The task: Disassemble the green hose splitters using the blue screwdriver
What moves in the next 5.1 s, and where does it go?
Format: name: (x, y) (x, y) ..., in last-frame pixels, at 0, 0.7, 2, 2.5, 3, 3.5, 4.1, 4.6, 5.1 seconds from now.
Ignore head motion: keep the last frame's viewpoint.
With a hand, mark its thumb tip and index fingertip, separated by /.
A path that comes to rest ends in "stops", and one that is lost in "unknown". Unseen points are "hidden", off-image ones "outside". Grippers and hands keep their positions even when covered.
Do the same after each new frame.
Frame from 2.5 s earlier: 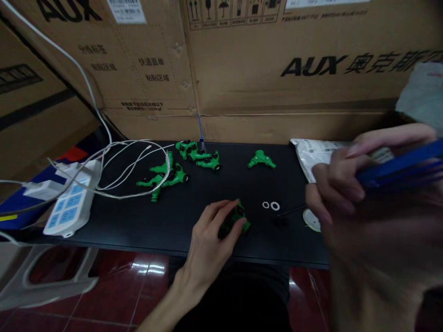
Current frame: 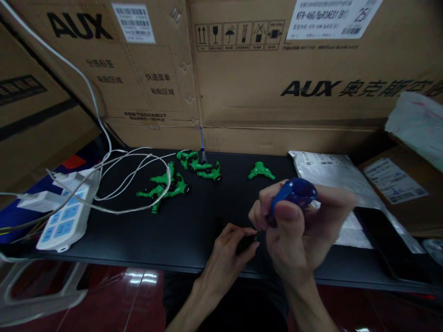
blue-handled screwdriver: hidden (276, 195) (267, 185) (258, 181) (260, 182) (268, 193) (257, 194) (278, 202) (273, 205)
left hand: (256, 245)/(259, 232) (247, 235)/(256, 229) (245, 230)/(249, 231) (243, 231)/(254, 232) (244, 231)/(255, 230) (246, 232)/(256, 231) (247, 232)/(254, 235) (254, 236)/(255, 235) (256, 241)/(256, 237)

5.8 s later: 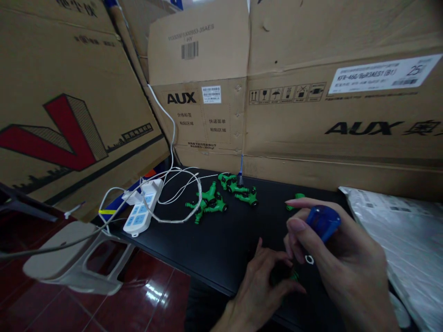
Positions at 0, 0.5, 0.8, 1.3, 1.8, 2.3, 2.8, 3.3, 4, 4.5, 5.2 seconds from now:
blue-handled screwdriver: (318, 227) (418, 230) (384, 267) (310, 301) (310, 301) (311, 302) (330, 306) (344, 308) (345, 307) (342, 308) (405, 308)
green Y-shaped hose splitter: (287, 276) (278, 282) (280, 281) (283, 285) (279, 289) (280, 283) (282, 276) (282, 275) (280, 275) (273, 271) (273, 271)
small black valve knob: hidden hidden hidden hidden hidden hidden (296, 267) (304, 264) (296, 267) (246, 244) (293, 247)
left hand: (309, 297)/(296, 266) (286, 286)/(288, 269) (285, 281)/(292, 274) (282, 277)/(288, 280) (283, 303)/(288, 266) (280, 294)/(285, 256) (292, 275)/(298, 265) (303, 262)/(304, 253) (292, 264)/(295, 256) (246, 242)/(244, 238) (292, 247)/(295, 243)
right hand: (290, 221)/(290, 206) (385, 199)/(370, 188) (340, 243)/(333, 241) (290, 287)/(286, 276) unknown

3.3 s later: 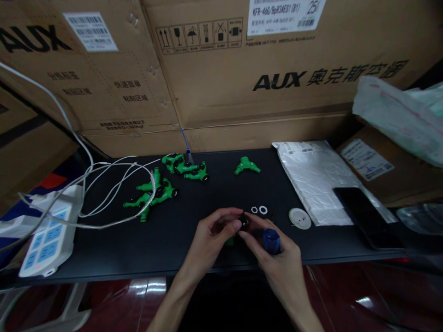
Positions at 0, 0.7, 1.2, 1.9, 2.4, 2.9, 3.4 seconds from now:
blue-handled screwdriver: (271, 243) (274, 239) (273, 240) (304, 225) (285, 238) (283, 240) (285, 237)
small black valve knob: (244, 221) (240, 225) (198, 223) (235, 210) (178, 231) (194, 232) (194, 231)
left hand: (241, 221)/(243, 212) (235, 226)/(238, 216) (196, 222)/(197, 217) (233, 211)/(237, 205) (193, 223)/(193, 218) (196, 236)/(199, 227) (198, 236)/(196, 224)
right hand: (244, 232)/(244, 218) (250, 228)/(247, 229) (249, 232)/(250, 237) (279, 209)/(274, 217) (261, 228)/(258, 235) (258, 231)/(257, 238) (262, 226)/(260, 240)

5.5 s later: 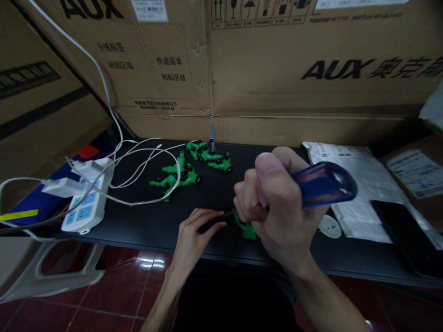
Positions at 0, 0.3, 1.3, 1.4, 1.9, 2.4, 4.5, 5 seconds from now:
blue-handled screwdriver: (308, 187) (319, 188) (417, 236) (423, 203) (348, 173) (310, 164) (281, 158) (265, 139)
green Y-shaped hose splitter: (246, 229) (246, 229) (251, 227) (252, 227) (256, 228) (254, 229) (253, 220) (247, 202)
small black valve knob: hidden hidden hidden hidden (246, 218) (246, 218) (243, 209) (239, 194)
left hand: (223, 221)/(224, 215) (223, 220)/(223, 212) (241, 226)/(242, 211) (246, 225)/(248, 211) (249, 224)/(250, 213) (248, 226)/(251, 215) (249, 217)/(252, 211) (242, 199)/(247, 197)
right hand: (248, 159)/(268, 197) (269, 146)/(289, 199) (402, 195)/(392, 236) (395, 159)/(385, 209) (304, 140)/(313, 179) (314, 153)/(302, 156) (284, 158)/(265, 147) (266, 126)/(256, 124)

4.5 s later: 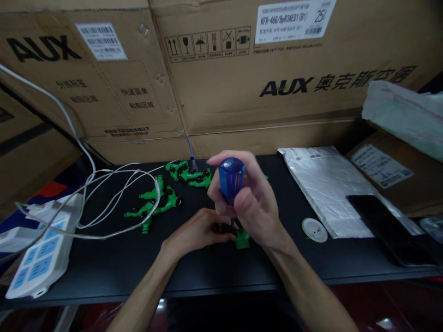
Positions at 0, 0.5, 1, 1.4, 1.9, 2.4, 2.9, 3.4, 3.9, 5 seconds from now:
blue-handled screwdriver: (231, 184) (219, 163) (214, 158) (221, 156) (214, 157) (217, 157) (219, 159) (221, 152) (259, 186) (244, 211)
green Y-shaped hose splitter: (242, 238) (233, 219) (232, 217) (230, 217) (229, 217) (228, 216) (228, 217) (228, 217) (230, 213) (228, 207)
small black valve knob: (228, 228) (222, 213) hidden hidden hidden hidden hidden hidden hidden (219, 206)
left hand: (235, 237)/(237, 229) (226, 218)/(231, 214) (223, 208)/(229, 213) (223, 208)/(229, 210) (223, 205)/(224, 209) (222, 202)/(222, 206) (223, 200)/(222, 201) (219, 211)/(225, 208) (222, 210)/(227, 208) (222, 209)/(229, 203)
right hand: (230, 186)/(217, 173) (214, 153)/(211, 148) (226, 143)/(201, 152) (193, 167)/(199, 155) (193, 171)/(196, 157) (190, 171)/(196, 158) (190, 173)/(196, 155) (193, 155)/(198, 150) (234, 180)/(238, 190) (231, 212)/(233, 211)

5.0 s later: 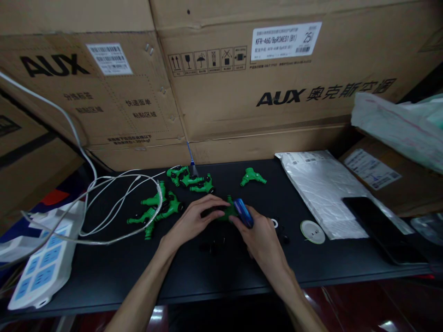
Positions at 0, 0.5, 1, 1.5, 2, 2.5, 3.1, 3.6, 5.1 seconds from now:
blue-handled screwdriver: (244, 215) (275, 193) (268, 187) (256, 196) (260, 201) (250, 209) (290, 203) (240, 235) (241, 237)
small black valve knob: (220, 210) (219, 220) (217, 238) (215, 238) (216, 239) (216, 240) (214, 231) (213, 225) (218, 231)
left hand: (223, 214)/(230, 207) (221, 225)/(224, 216) (221, 249)/(223, 235) (221, 248)/(226, 236) (222, 249)/(227, 235) (222, 249)/(226, 237) (218, 234)/(222, 225) (212, 226)/(213, 220) (218, 232)/(216, 228)
right hand: (232, 217)/(234, 215) (262, 177)/(255, 199) (230, 161)/(248, 198) (214, 175)/(233, 201) (210, 183)/(234, 208) (205, 188)/(230, 215) (238, 170)/(259, 204) (215, 229)/(219, 231) (216, 230)/(224, 234)

